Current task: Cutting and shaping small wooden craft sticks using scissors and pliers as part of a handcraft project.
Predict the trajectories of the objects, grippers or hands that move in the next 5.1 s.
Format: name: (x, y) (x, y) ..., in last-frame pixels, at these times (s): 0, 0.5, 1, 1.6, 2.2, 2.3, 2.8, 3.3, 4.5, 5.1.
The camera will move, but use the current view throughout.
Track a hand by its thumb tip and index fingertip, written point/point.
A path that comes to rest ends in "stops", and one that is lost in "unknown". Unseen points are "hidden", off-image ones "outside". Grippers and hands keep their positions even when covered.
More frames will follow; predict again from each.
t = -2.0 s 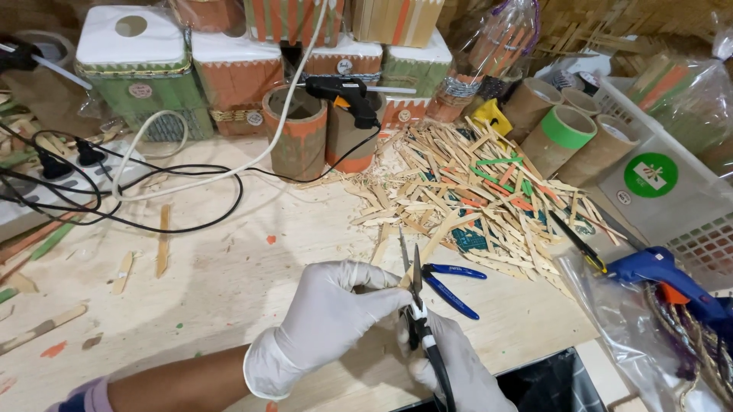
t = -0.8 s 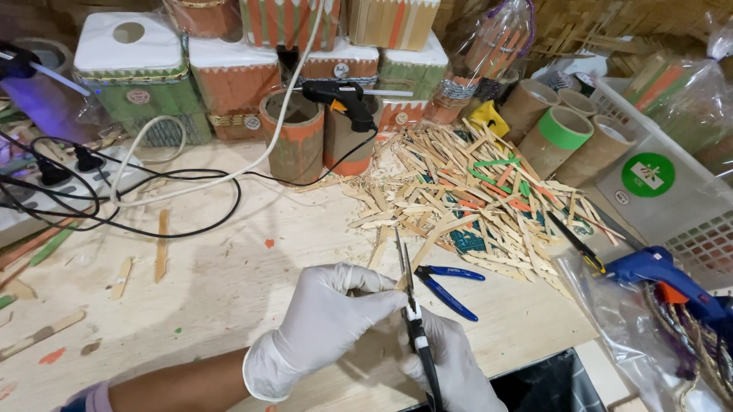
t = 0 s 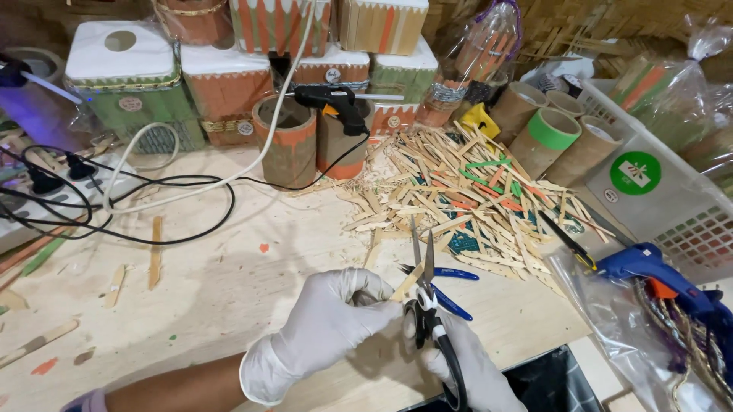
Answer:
black and white scissors: (427, 304) (420, 307) (406, 312) (407, 317) (405, 325) (405, 330) (407, 330) (412, 327) (411, 329) (405, 317)
notched wooden craft stick: (407, 284) (401, 286) (387, 280) (387, 289) (386, 296) (387, 300) (391, 302) (396, 293) (393, 299) (394, 265)
left hand: (394, 306)/(391, 310) (406, 308)/(396, 286) (389, 286)/(387, 290) (390, 291)/(388, 300) (389, 301)/(382, 315) (389, 302)/(384, 316) (393, 304)/(391, 316) (395, 302)/(396, 299) (395, 302)/(381, 322) (379, 281)/(371, 301)
right hand: (431, 345)/(406, 336) (416, 353)/(406, 342) (405, 353)/(392, 345) (417, 366)/(393, 336) (387, 361)/(397, 365) (395, 371)/(395, 363) (396, 365)/(405, 369) (398, 380)/(398, 366) (413, 369)/(405, 364) (398, 371)/(394, 331)

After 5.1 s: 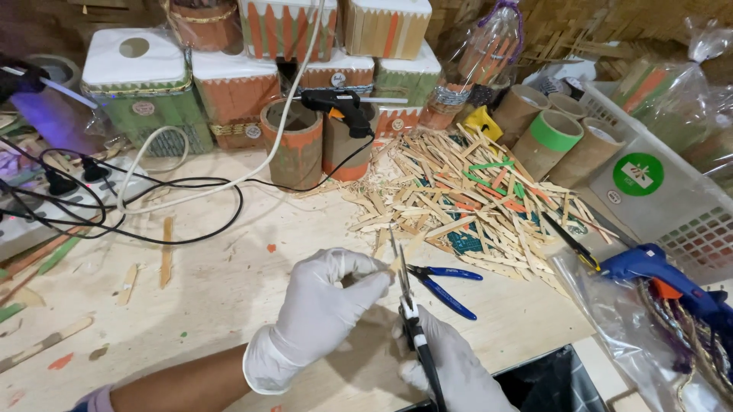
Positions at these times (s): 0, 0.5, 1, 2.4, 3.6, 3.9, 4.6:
black and white scissors: (410, 312) (504, 235) (514, 236) stops
blue-handled cutting pliers: (441, 283) (441, 283) (441, 283) (432, 236) (384, 226) (378, 237) (379, 239)
notched wooden craft stick: (400, 261) (374, 228) (371, 228) (356, 216) (344, 207) (348, 206) (355, 210)
left hand: (385, 277)/(377, 295) (364, 247)/(367, 239) (361, 255)/(365, 234) (358, 236)/(359, 212) (346, 232)/(332, 198) (350, 232)/(336, 201) (351, 240)/(340, 208)
right hand: (404, 365)/(399, 327) (490, 266)/(513, 255) (517, 263)/(542, 245) (429, 255)/(425, 230) (372, 239)/(378, 224) (371, 248)/(372, 237) (381, 249)/(380, 240)

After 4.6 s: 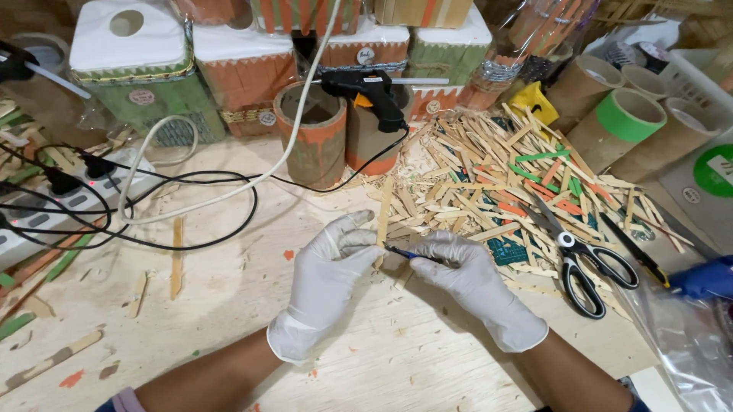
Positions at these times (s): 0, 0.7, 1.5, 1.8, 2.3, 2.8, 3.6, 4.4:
blue-handled cutting pliers: (412, 255) (448, 237) (431, 260) (454, 237) (409, 256) (407, 257) (409, 261) (416, 264)
notched wooden craft stick: (384, 217) (385, 230) (403, 250) (401, 242) (384, 214) (385, 218) (389, 225) (386, 233)
left hand: (379, 252)/(366, 214) (386, 263)/(380, 217) (401, 277)/(394, 238) (394, 274)/(386, 239) (376, 250)/(363, 211) (378, 255)/(365, 216) (387, 256)/(369, 221) (382, 265)/(381, 232)
right hand: (414, 263)/(412, 250) (440, 252)/(443, 223) (402, 269)/(411, 270) (429, 243)/(429, 237) (407, 261)/(400, 248) (408, 262)/(399, 247) (408, 267)/(397, 253) (416, 273)/(408, 248)

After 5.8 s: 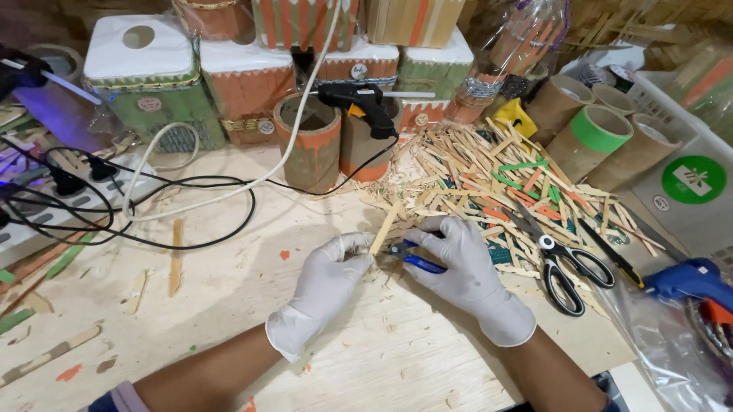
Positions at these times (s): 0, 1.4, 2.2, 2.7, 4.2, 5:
blue-handled cutting pliers: (412, 255) (404, 256) (404, 259) (409, 261) (443, 232) (424, 247)
notched wooden craft stick: (384, 230) (372, 228) (382, 232) (385, 233) (404, 250) (364, 249)
left hand: (372, 261)/(375, 242) (372, 243)/(367, 232) (376, 257)/(376, 247) (376, 260)/(376, 250) (383, 266)/(390, 259) (392, 270)/(398, 256)
right hand: (404, 265)/(402, 235) (392, 266)/(390, 250) (398, 268)/(391, 245) (401, 271)/(394, 253) (428, 249)/(423, 243) (403, 262)/(400, 261)

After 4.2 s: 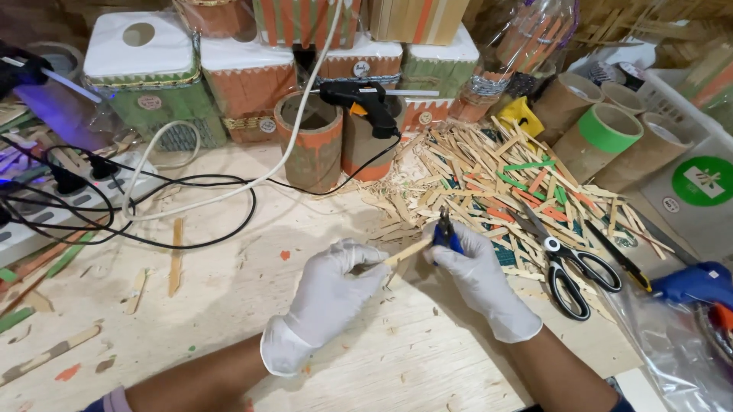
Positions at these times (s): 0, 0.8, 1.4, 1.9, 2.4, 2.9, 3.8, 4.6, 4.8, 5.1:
blue-handled cutting pliers: (446, 235) (425, 250) (409, 260) (399, 263) (396, 264) (408, 266) (425, 277) (422, 253) (421, 256) (415, 262)
notched wooden craft stick: (405, 253) (365, 251) (370, 218) (385, 215) (386, 212) (390, 218) (406, 236) (392, 228) (382, 226) (390, 233)
left hand: (384, 269)/(391, 262) (393, 272)/(400, 259) (364, 252)/(371, 239) (375, 253)/(370, 226) (377, 255)/(373, 225) (379, 261)/(373, 231) (389, 280)/(388, 241) (384, 265)/(381, 239) (378, 259)/(377, 232) (381, 263)/(383, 236)
right hand: (430, 252)/(425, 246) (404, 265)/(401, 264) (397, 275)/(406, 257) (400, 271)/(404, 265) (403, 272)/(408, 277) (402, 274)/(399, 273) (413, 282)/(423, 258) (414, 273)/(416, 242) (414, 272)/(415, 247) (404, 275)/(414, 245)

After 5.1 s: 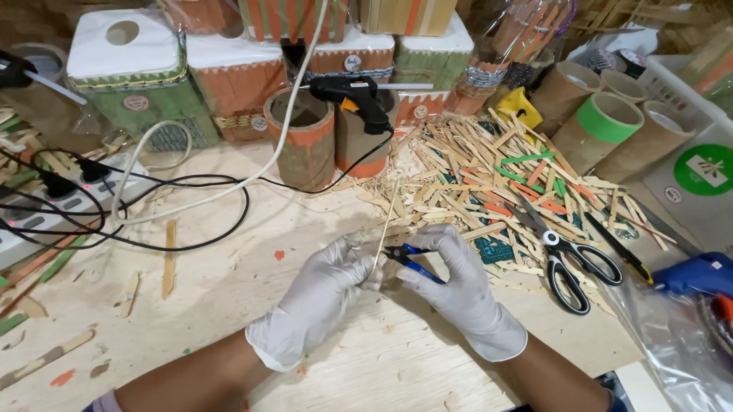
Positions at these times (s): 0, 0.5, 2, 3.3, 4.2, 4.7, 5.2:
blue-handled cutting pliers: (410, 259) (412, 262) (432, 230) (403, 257) (408, 256) (408, 266) (413, 266)
notched wooden craft stick: (385, 229) (385, 234) (399, 225) (389, 228) (384, 243) (378, 245) (380, 260)
left hand: (376, 260)/(379, 232) (382, 269)/(390, 250) (379, 265)/(385, 246) (372, 268)/(377, 243) (360, 240)/(360, 221) (373, 254)/(374, 248) (375, 260)/(382, 257)
right hand: (399, 272)/(409, 241) (398, 274)/(416, 242) (430, 246)/(432, 228) (407, 262)/(404, 263) (408, 264)/(412, 266) (399, 270)/(403, 267) (402, 268)/(414, 249)

